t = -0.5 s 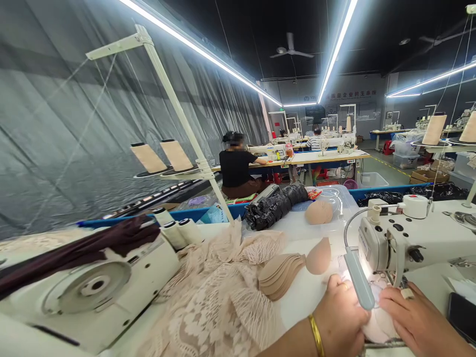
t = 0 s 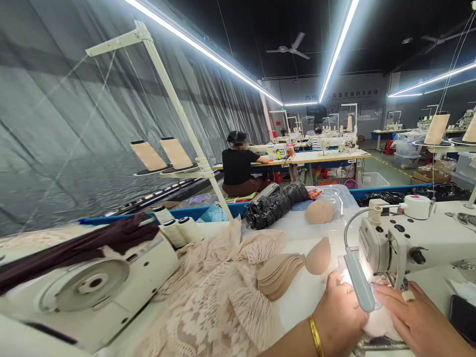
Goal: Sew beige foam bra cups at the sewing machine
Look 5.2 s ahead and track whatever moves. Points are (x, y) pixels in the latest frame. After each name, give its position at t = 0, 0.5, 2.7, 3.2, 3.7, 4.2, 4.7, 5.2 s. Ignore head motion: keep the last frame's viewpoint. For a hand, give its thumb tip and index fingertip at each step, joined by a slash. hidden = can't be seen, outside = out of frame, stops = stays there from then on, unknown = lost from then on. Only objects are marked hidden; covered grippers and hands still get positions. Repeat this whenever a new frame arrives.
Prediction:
beige lace bra panel with foam cup: (379, 319) (380, 317) (355, 268) outside outside outside outside outside
beige foam bra cup: (318, 257) (318, 257) (318, 257) (318, 257) (318, 257) (318, 257) (322, 259) outside
left hand: (358, 313)/(355, 324) (359, 310)/(357, 322) (360, 298)/(356, 300) outside/(304, 343) outside (310, 330)/(311, 314) (312, 265)/(314, 260) outside

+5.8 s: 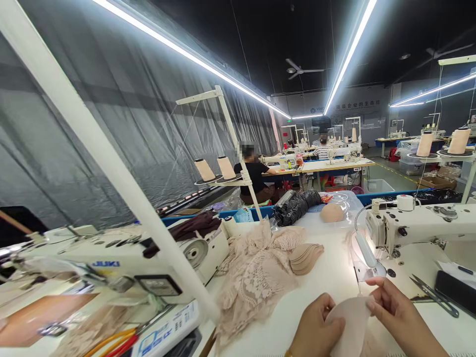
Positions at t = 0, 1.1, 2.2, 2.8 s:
beige lace bra panel with foam cup: (370, 343) (338, 268) (336, 271) (334, 260)
beige foam bra cup: (350, 322) (370, 286) (374, 289) (375, 282)
left hand: (338, 329)/(334, 320) (363, 293)/(361, 295) (373, 294)/(366, 293) (374, 290)/(369, 282)
right hand: (369, 295)/(364, 287) (378, 289)/(367, 293) (386, 288)/(381, 297) (387, 283)/(377, 284)

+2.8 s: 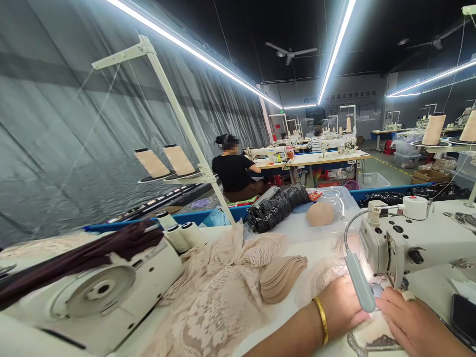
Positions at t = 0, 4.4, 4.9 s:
beige lace bra panel with foam cup: (321, 280) outside (390, 346)
left hand: (373, 323)/(367, 311) outside outside
right hand: (390, 313)/(376, 314) outside (394, 320)/(384, 333)

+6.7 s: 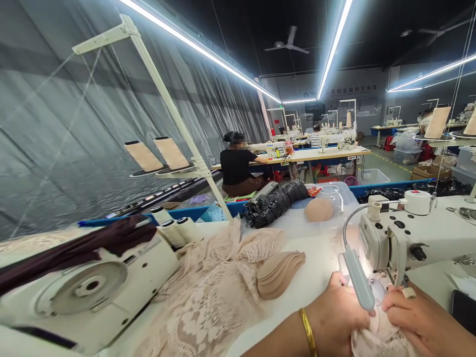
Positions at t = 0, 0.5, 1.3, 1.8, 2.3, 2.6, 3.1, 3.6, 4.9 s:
beige lace bra panel with foam cup: (384, 328) (380, 323) (371, 318) (374, 310) (380, 323) (375, 318) (375, 318) (378, 316) (380, 317)

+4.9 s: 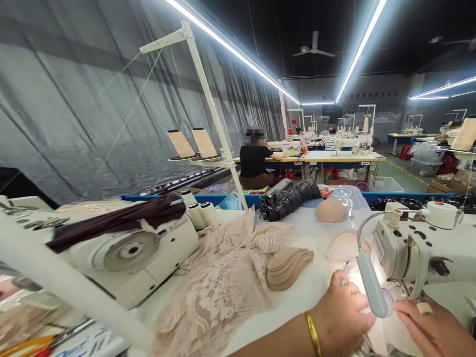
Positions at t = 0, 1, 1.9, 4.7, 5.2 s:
beige lace bra panel with foam cup: (387, 329) (381, 330) (333, 276) hidden hidden
left hand: (361, 329)/(365, 324) (368, 315)/(362, 323) (353, 307)/(353, 313) unknown
right hand: (405, 318)/(394, 313) (401, 325)/(382, 318) (398, 317)/(383, 312) unknown

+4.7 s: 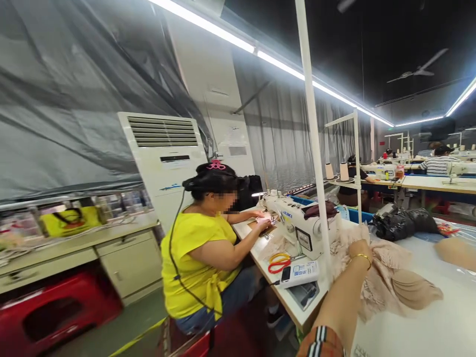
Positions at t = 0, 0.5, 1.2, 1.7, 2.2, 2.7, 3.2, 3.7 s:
beige lace fabric piece: hidden (369, 230) outside outside outside outside outside outside

